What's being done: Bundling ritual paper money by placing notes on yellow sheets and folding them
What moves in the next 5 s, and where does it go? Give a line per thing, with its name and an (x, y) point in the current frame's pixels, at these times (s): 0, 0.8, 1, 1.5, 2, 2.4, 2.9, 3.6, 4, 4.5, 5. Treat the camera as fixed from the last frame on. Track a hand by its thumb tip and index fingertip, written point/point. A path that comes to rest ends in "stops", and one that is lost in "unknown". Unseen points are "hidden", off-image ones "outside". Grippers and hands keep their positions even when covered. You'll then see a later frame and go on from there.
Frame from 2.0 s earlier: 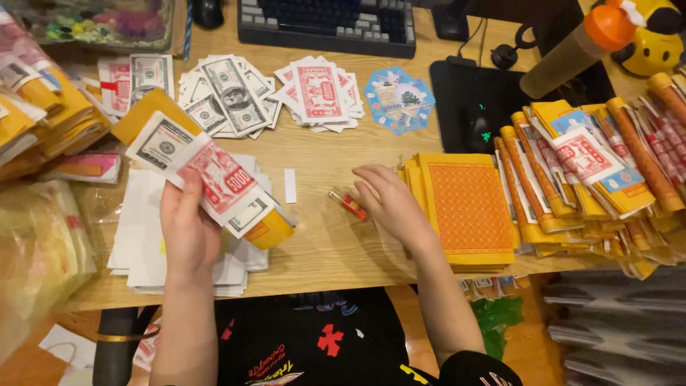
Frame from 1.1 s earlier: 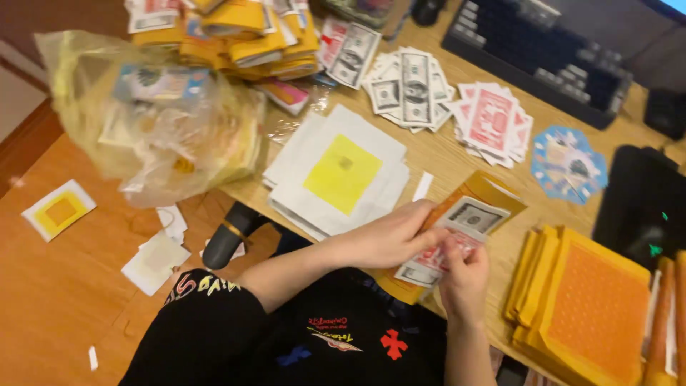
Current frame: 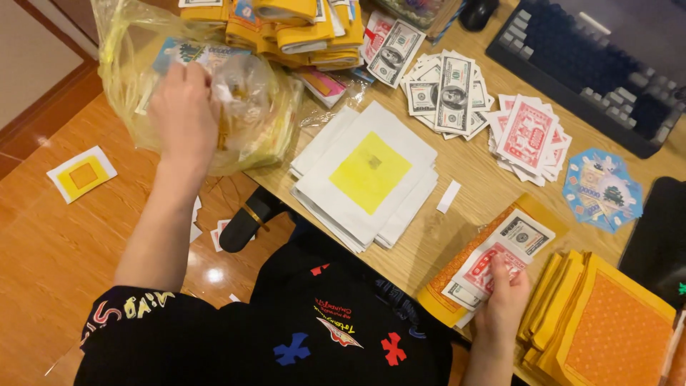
yellow paper bundle with dollar and red notes: (491, 263) (493, 267) (493, 267) (495, 264) (502, 268) (597, 299) (617, 290) (437, 147) (464, 216) (476, 241) (476, 261)
bunch of yellow rubber bands: hidden hidden hidden hidden hidden (460, 246) (465, 250) (473, 256) stops
translucent plastic bag of rubber bands: (225, 99) (235, 95) (232, 95) (227, 95) (305, 133) stops
left hand: (203, 82)/(202, 87) (240, 123)/(259, 99) (243, 118)/(257, 97) (196, 90)/(202, 79) unknown
right hand: (496, 258)/(497, 250) (496, 261)/(500, 253) (496, 261)/(500, 253) (497, 261)/(499, 255) (510, 255)/(514, 257) (607, 292)/(607, 297) (623, 285)/(625, 285) (477, 264)/(489, 247) (470, 264)/(479, 256) (466, 267)/(473, 259) (498, 266)/(498, 256)

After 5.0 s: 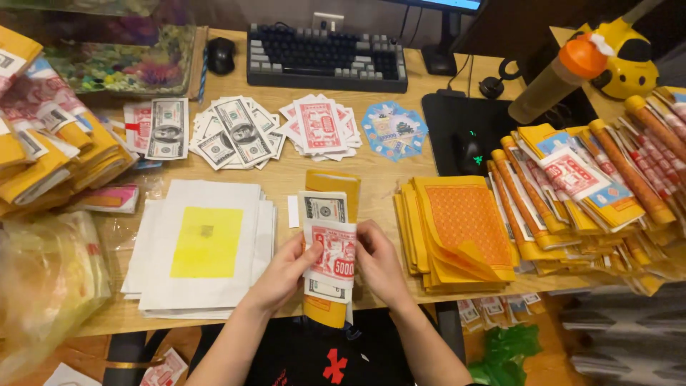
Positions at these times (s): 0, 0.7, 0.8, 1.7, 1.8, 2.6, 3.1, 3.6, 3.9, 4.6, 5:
yellow paper bundle with dollar and red notes: (329, 249) (312, 227) (320, 227) (317, 218) (341, 231) (398, 186) (572, 159) (583, 155) (590, 158) (587, 164) (587, 164)
orange patterned yellow sheets: (464, 225) (464, 225) (464, 225) (464, 225) (464, 225) (464, 225) (464, 225) (464, 225) (464, 225) (468, 222) (449, 216)
white sheets with yellow square: (207, 242) (207, 242) (207, 242) (207, 242) (207, 242) (207, 242) (207, 242) (213, 238) (214, 242) (220, 232) (325, 215)
left hand: (321, 241)/(332, 231) (306, 228)/(312, 216) (312, 231)/(314, 219) (284, 266)/(304, 224) (247, 249)/(273, 230) (276, 217)/(284, 197) (190, 240)/(161, 218) (195, 240)/(157, 210) (189, 237)/(164, 219) (190, 238)/(191, 223) (289, 201)/(308, 198)
right hand: (349, 239)/(343, 232) (362, 233)/(356, 208) (347, 234)/(347, 211) (326, 234)/(325, 218) (343, 239)/(348, 218) (419, 194)/(420, 192) (560, 164)/(585, 164) (574, 160)/(597, 158) (576, 164)/(589, 169) (494, 210)/(507, 215) (483, 202)/(512, 174)

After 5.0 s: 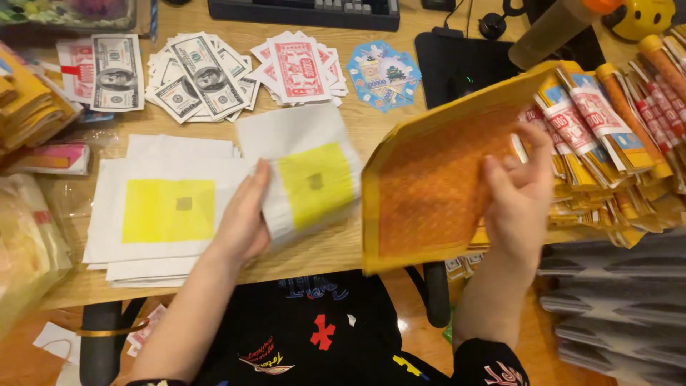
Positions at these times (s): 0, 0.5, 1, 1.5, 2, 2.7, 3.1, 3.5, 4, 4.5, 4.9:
orange patterned yellow sheets: (445, 177) (328, 192) (364, 134) (354, 163) (367, 266) (349, 175) (355, 182) (359, 177) (353, 173) (360, 176) (366, 172)
white sheets with yellow square: (305, 177) (327, 184) (350, 192) (370, 213) hidden hidden hidden hidden hidden hidden hidden
imitation hundred-dollar notes: (208, 75) (208, 75) (208, 75) (208, 75) (208, 75) (208, 75) (208, 75) (201, 63) (200, 65) (203, 57) (202, 34)
left hand: (264, 162)/(287, 157) (311, 184)/(313, 160) (361, 252)/(378, 213) (305, 225)/(310, 192) (295, 239)/(342, 209) (296, 148)/(291, 126) (240, 75)/(177, 49) (224, 82)/(170, 51) (228, 68)/(162, 51) (231, 84)/(175, 59) (222, 79)/(212, 62)
right hand: (483, 161)/(517, 129) (380, 170)/(394, 139) (386, 189)/(380, 174) (435, 204)/(425, 192) (420, 205)/(402, 216) (355, 160)/(347, 159) (359, 177)/(343, 161) (364, 175)/(355, 162) (359, 171)/(352, 159) (362, 175)/(356, 164) (367, 165)/(358, 154)

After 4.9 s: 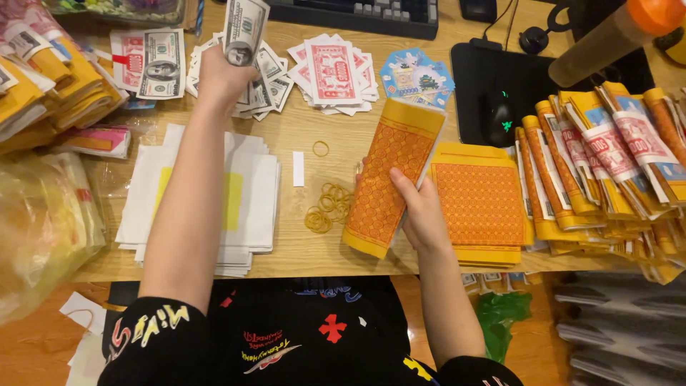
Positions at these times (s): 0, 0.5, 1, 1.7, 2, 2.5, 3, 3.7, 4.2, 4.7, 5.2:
orange patterned yellow sheets: (393, 178) (350, 148) (369, 141) (375, 139) (372, 140) (373, 140) (374, 148) (311, 163) (315, 179) (307, 166) (289, 157)
imitation hundred-dollar notes: (244, 32) (285, 116) (344, 140) (357, 135) (354, 135) (356, 136) hidden hidden hidden hidden hidden
imitation hundred-dollar notes: hidden (232, 64) (232, 64) (264, 78) (270, 81) (278, 70) (358, 149) (307, 154) (314, 158) (301, 151) (272, 151)
blue ritual note: (417, 78) (417, 78) (417, 78) (417, 78) (417, 78) (417, 78) (417, 78) (417, 78) (408, 73) (410, 33) hidden
left hand: (259, 76)/(250, 59) (297, 107)/(301, 105) (274, 69)/(258, 59) (237, 59)/(233, 55) (279, 85)/(252, 71) (272, 67)/(275, 73) (350, 148)/(338, 143) (306, 160)/(306, 142) (307, 165)/(314, 153) (299, 161)/(304, 149) (283, 160)/(288, 139)
right hand: (393, 171)/(384, 159) (360, 139)/(353, 128) (363, 138)/(375, 122) (368, 138)/(381, 117) (364, 139)/(376, 119) (366, 137)/(378, 119) (397, 130)/(380, 112) (414, 73)/(412, 67) (418, 101)/(417, 82) (421, 56)/(420, 62) (309, 151)/(312, 160)

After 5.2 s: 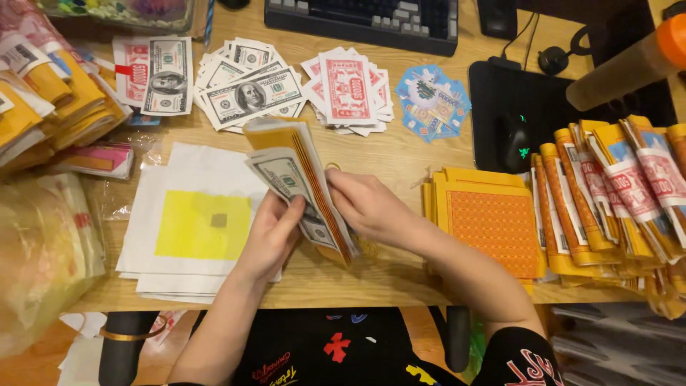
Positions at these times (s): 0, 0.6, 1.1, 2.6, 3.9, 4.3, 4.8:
orange patterned yellow sheets: (305, 191) (289, 198) (301, 215) (331, 227) (337, 253) (334, 261) (325, 237)
imitation hundred-dollar notes: (295, 198) (286, 198) (299, 208) (330, 239) (335, 253) (332, 259) (326, 241)
red and white 5000 note: (346, 88) (342, 77) (343, 150) (343, 243) (343, 255) (340, 257) (334, 242)
left hand: (300, 196)/(304, 170) (284, 192)/(284, 174) (293, 195)/(294, 182) (324, 232)/(301, 198) (331, 231)/(340, 218) (330, 235)/(340, 224) (318, 224)/(323, 201)
right hand: (327, 188)/(329, 196) (332, 97)/(343, 81) (370, 154)/(352, 135) (340, 242)/(349, 217) (359, 234)/(356, 223) (359, 240)/(358, 236) (381, 229)/(372, 200)

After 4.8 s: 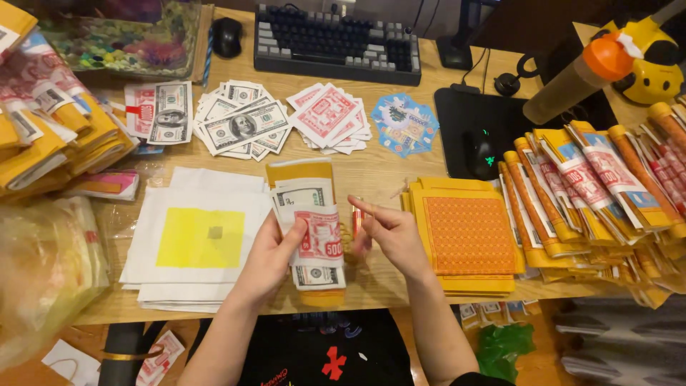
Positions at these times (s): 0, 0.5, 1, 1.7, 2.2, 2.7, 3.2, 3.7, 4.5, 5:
orange patterned yellow sheets: (309, 231) (336, 201) (319, 203) (337, 200) (332, 201) (493, 155) (626, 166) (601, 158) hidden hidden
imitation hundred-dollar notes: (310, 236) (334, 209) (334, 210) (333, 211) (333, 209) (489, 157) hidden hidden hidden hidden
red and white 5000 note: (317, 236) (342, 218) (338, 218) (333, 217) (342, 207) (499, 159) hidden hidden hidden hidden
orange patterned yellow sheets: (466, 235) (466, 235) (466, 235) (466, 235) (466, 235) (466, 235) (466, 235) (466, 235) (458, 213) (502, 177)
white sheets with yellow square: (200, 238) (200, 238) (200, 238) (200, 238) (200, 238) (200, 238) (200, 238) (200, 238) (212, 223) (227, 217)
left hand: (302, 220)/(306, 201) (329, 234)/(309, 216) (299, 249)/(323, 216) (310, 187)/(308, 159) (321, 184)/(324, 173) (293, 198)/(297, 181) (223, 190)/(227, 182) (206, 257)/(218, 235) (207, 249)/(218, 213) (217, 214)/(225, 190)
right hand: (359, 223)/(350, 198) (344, 214)/(354, 205) (325, 218)/(325, 200) (345, 200)/(356, 182) (348, 201)/(348, 185) (490, 179)/(504, 159) (613, 164)/(622, 160) (475, 283)/(453, 231) (497, 245)/(481, 216) (542, 194)/(556, 160)

